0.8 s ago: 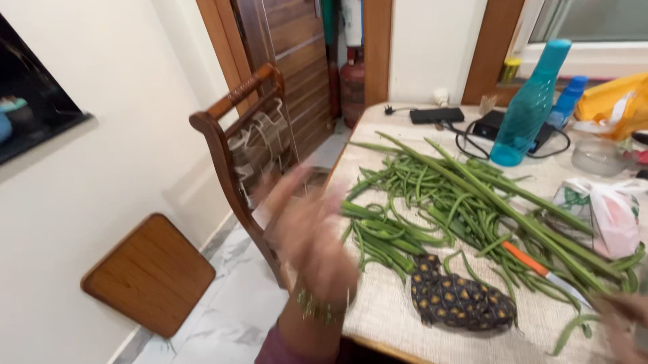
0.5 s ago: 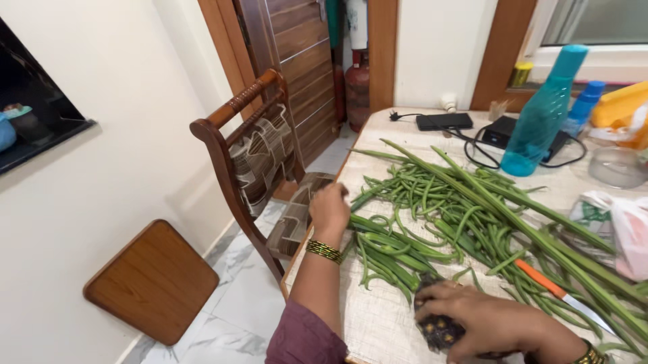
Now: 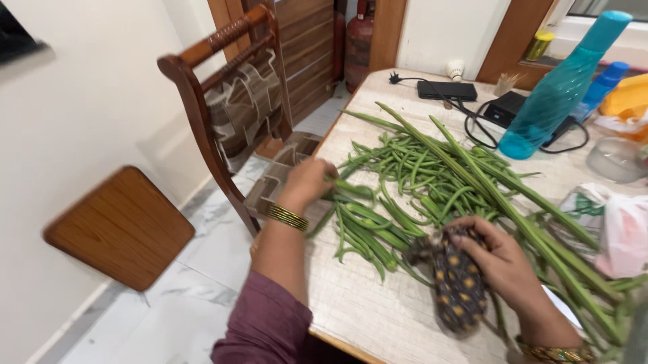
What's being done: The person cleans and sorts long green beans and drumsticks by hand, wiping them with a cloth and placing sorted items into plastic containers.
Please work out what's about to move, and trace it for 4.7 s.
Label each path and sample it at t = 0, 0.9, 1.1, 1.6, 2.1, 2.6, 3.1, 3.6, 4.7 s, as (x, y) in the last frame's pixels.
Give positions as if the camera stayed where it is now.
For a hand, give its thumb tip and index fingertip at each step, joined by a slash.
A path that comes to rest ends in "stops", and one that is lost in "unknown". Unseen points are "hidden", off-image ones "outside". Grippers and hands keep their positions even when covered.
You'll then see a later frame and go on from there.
dark cloth with yellow dots: (455, 278) (479, 231) (461, 233) (478, 230) (509, 249) (472, 235) (461, 244) (431, 276) (439, 268)
green okra pod: (350, 189) (477, 240) (481, 240) (493, 241) (508, 242) (493, 255) (479, 267) (460, 239) (456, 216)
left hand: (333, 185)/(336, 176) (468, 255)/(463, 248) (456, 247)/(454, 235) (469, 260)/(468, 253) (458, 254)/(450, 244) (466, 267)/(468, 259) (453, 268)/(452, 250) (435, 208)/(453, 221) (424, 207)/(427, 203)
right hand: (454, 245)/(445, 237) (507, 217)/(497, 212) (483, 221)/(477, 216) (504, 211)/(498, 209) (554, 225)/(536, 223) (504, 215)/(488, 212) (461, 231)/(458, 227) (444, 230)/(430, 242) (438, 250)/(435, 239)

